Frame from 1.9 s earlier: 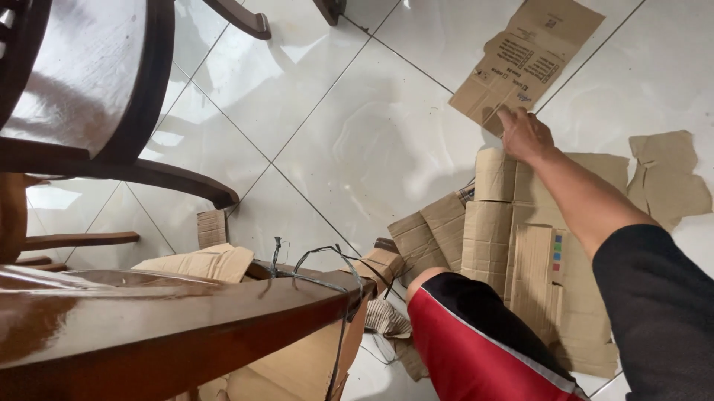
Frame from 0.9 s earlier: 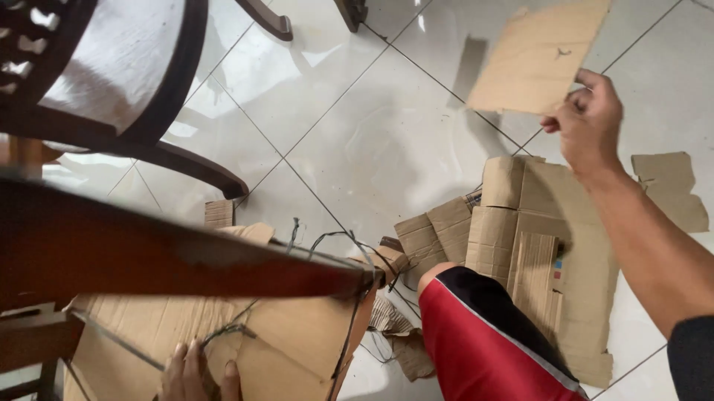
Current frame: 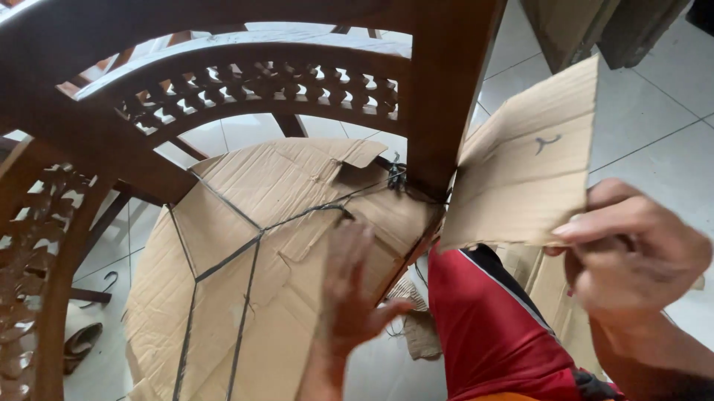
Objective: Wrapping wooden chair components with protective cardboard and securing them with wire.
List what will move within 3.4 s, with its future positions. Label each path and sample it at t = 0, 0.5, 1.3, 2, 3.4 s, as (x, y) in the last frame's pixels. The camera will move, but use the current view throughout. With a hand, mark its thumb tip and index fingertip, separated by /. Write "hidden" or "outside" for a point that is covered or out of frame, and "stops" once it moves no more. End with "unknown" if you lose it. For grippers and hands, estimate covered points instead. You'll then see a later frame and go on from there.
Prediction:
printed cardboard sheet with a handwritten mark: (524, 162) (434, 109) (434, 209) (304, 290) outside
left hand: (414, 286)/(369, 226) (417, 179)/(428, 175) (492, 232)/(411, 170) (275, 387)/(283, 386) outside
right hand: (575, 227)/(574, 233) (436, 183)/(490, 122) (473, 240)/(472, 215) (372, 289)/(357, 277) outside

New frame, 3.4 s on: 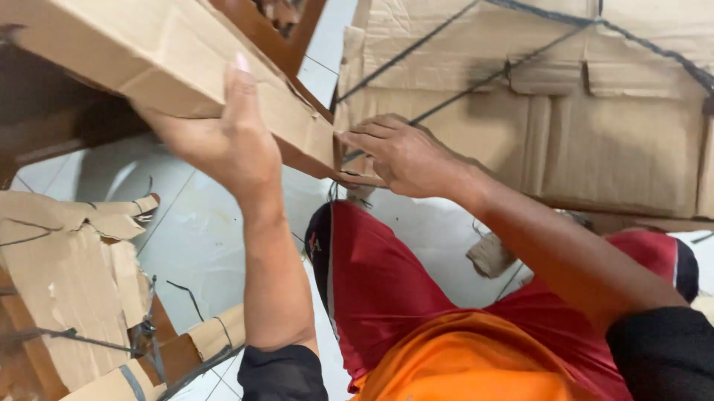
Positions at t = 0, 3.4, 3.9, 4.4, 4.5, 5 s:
printed cardboard sheet with a handwritten mark: (184, 72) hidden hidden (395, 78) (387, 77) (351, 58)
black tying string: hidden outside (676, 341) (709, 272) (682, 267) (652, 195)
looped length of black string: hidden outside (540, 300) (512, 264) stops
right hand: (383, 163)/(341, 137) outside (690, 362)/(678, 351) (686, 285)/(674, 283) (671, 288)/(666, 275) (659, 213)/(648, 198)

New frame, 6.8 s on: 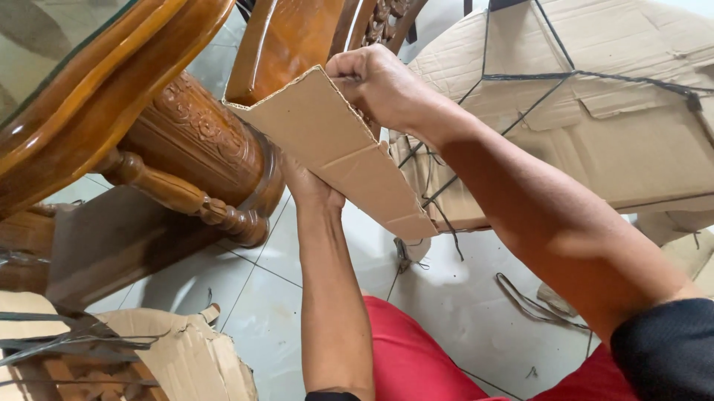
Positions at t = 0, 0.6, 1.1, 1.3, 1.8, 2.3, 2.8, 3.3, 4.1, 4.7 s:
printed cardboard sheet with a handwritten mark: (340, 150) (329, 154) (307, 133) (304, 137) (266, 138) (256, 155) stops
black tying string: (430, 200) (356, 109) (353, 103) (353, 105) (316, 133) (335, 130) (329, 132) (331, 148) (315, 166) (302, 147)
left hand: (257, 150)/(263, 121) (263, 147)/(268, 134) (267, 171)/(301, 180) (266, 177)/(294, 179) (271, 175)/(294, 188) (267, 181)/(288, 190) (278, 190)/(293, 198) (300, 191)/(322, 205) (301, 199)/(317, 219) (319, 221)/(337, 239)
right hand: (331, 93)/(324, 97) (383, 146)/(352, 78) (329, 162)/(351, 89) (334, 142)/(343, 92) (327, 145)/(318, 119) (344, 144)/(360, 121) (346, 145)/(338, 127) (353, 179)/(332, 163) (359, 218)/(352, 207) (301, 200)/(304, 199)

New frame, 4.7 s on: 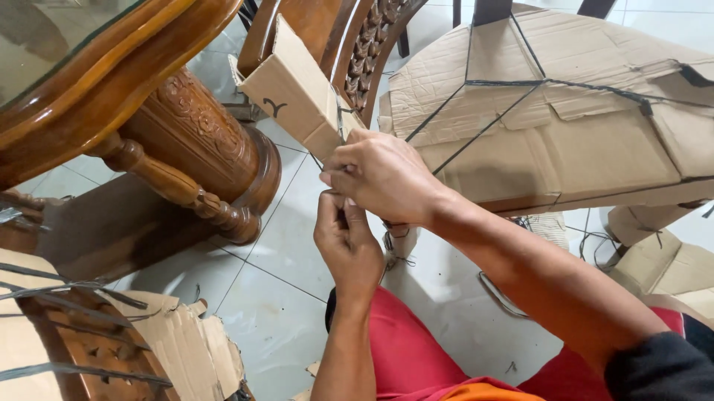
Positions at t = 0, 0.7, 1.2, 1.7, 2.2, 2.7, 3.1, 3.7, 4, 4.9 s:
black tying string: (339, 128) (351, 153) (346, 147) (353, 147) (346, 152) (330, 144) (333, 151) (333, 154) (330, 161) (334, 152)
left hand: (349, 198)/(363, 217) (336, 170)/(352, 177) (327, 168)/(345, 175) (322, 175)/(341, 178) (323, 171)/(327, 172) (295, 163)/(301, 166) (300, 162)/(311, 153) (256, 178)/(270, 178) (265, 207)/(288, 226) (315, 169)/(317, 172)
right hand: (332, 178)/(333, 178) (362, 210)/(361, 215) (358, 165)/(345, 153) (340, 162)/(346, 190) (382, 117)/(374, 133) (376, 100)/(368, 113) (368, 111)/(360, 125) (370, 115)/(359, 130) (375, 116)/(366, 129) (357, 114)/(354, 120)

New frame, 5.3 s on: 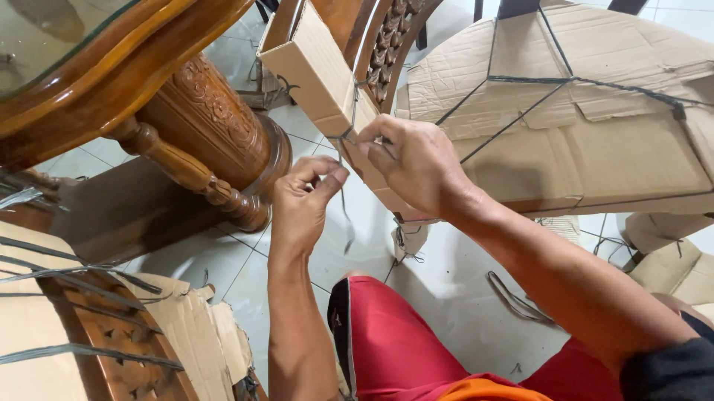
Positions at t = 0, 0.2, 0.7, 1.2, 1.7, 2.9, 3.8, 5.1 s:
black tying string: (344, 136) (346, 139) (351, 141) (347, 145) (359, 110) (348, 143) (348, 153) (367, 105)
left hand: (348, 170)/(347, 171) (357, 176)/(359, 178) (377, 167)/(376, 173) (335, 171)/(332, 165) (352, 165)/(357, 155) (343, 160)/(341, 153) (353, 165)/(329, 151) (428, 239)/(413, 222)
right hand: (372, 146)/(363, 139) (374, 167)/(361, 155) (386, 146)/(381, 164) (372, 151)/(356, 153) (341, 153)/(321, 140) (389, 159)/(353, 152) (369, 147)/(359, 138) (523, 272)/(504, 265)

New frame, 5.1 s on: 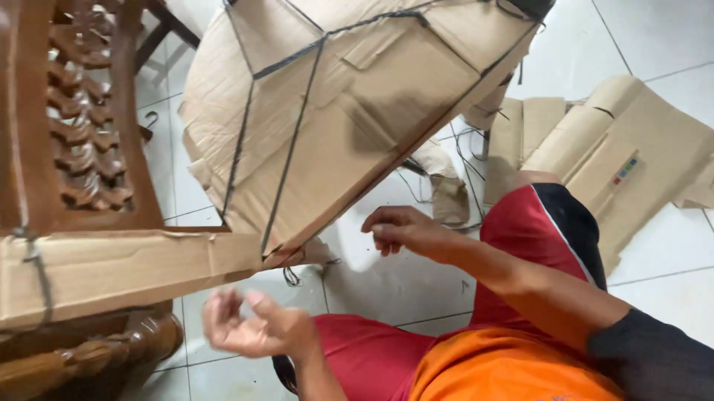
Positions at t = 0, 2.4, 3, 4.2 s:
cardboard strip with colored squares: (608, 178) (663, 148) (646, 116) (621, 125)
left hand: (249, 297)/(218, 300) (351, 136)/(347, 114) (387, 128)/(375, 103) (391, 136)/(375, 106)
right hand: (378, 230)/(365, 233) (616, 190)/(646, 169) (656, 180)/(659, 165) (661, 168)/(654, 160)

